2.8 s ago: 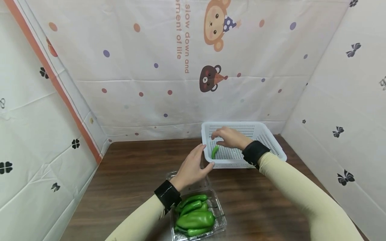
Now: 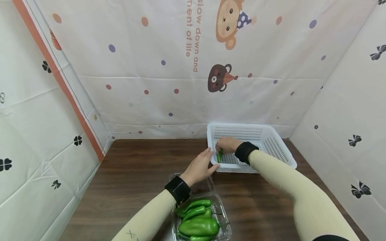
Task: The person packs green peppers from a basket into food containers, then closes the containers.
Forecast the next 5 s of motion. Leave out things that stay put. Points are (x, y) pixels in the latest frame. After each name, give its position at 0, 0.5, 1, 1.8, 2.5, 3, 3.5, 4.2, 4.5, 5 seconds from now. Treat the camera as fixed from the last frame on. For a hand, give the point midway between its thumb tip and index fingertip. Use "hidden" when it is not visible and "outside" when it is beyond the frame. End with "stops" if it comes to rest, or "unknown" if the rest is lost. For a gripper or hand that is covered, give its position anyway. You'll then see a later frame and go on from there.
small thin green pepper: (220, 156) (221, 154) (224, 148) (222, 149) (217, 161) (214, 171) (209, 184) (204, 197) (200, 204) (199, 210)
left hand: (218, 160) (218, 160) (217, 158) (213, 159) (213, 168) (212, 178) (210, 190) (197, 203) (193, 212) (190, 221)
right hand: (224, 155) (226, 153) (230, 150) (229, 154) (224, 165) (222, 176) (217, 188) (211, 202) (208, 209) (205, 216)

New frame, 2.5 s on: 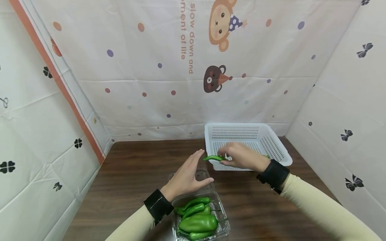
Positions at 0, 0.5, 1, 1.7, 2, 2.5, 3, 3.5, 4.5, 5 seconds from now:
small thin green pepper: (213, 158) (210, 168) (206, 180) (201, 193) (198, 200) (197, 206) (196, 208) (196, 210) (198, 212) (198, 212)
left hand: (210, 166) (209, 175) (207, 186) (195, 199) (191, 208) (188, 217) (188, 220) (188, 220) (195, 206) (205, 181)
right hand: (221, 163) (219, 173) (214, 185) (208, 198) (205, 205) (203, 212) (203, 214) (202, 214) (206, 210) (218, 186)

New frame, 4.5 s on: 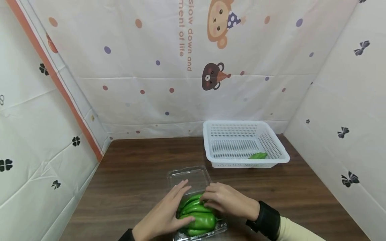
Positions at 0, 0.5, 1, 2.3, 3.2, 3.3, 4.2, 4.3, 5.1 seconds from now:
left hand: (194, 203) (203, 178) (214, 163) (220, 156) (216, 159) stops
right hand: (204, 207) (216, 183) (234, 156) (255, 151) (256, 158) (256, 158) (256, 159) (256, 159) (254, 153)

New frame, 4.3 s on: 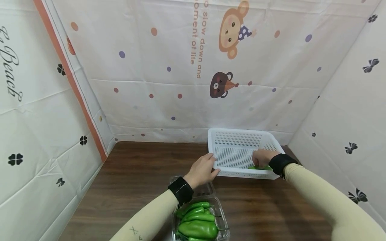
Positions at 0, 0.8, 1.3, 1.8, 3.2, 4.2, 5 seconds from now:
thick long green pepper: (261, 167) (257, 164) (255, 160) (249, 159) (226, 179) (206, 198) (198, 203)
left hand: (219, 166) (219, 166) (218, 167) (219, 171) (204, 199) (192, 203) unknown
right hand: (261, 168) (259, 162) (256, 160) (251, 159) (231, 181) (210, 200) (203, 208)

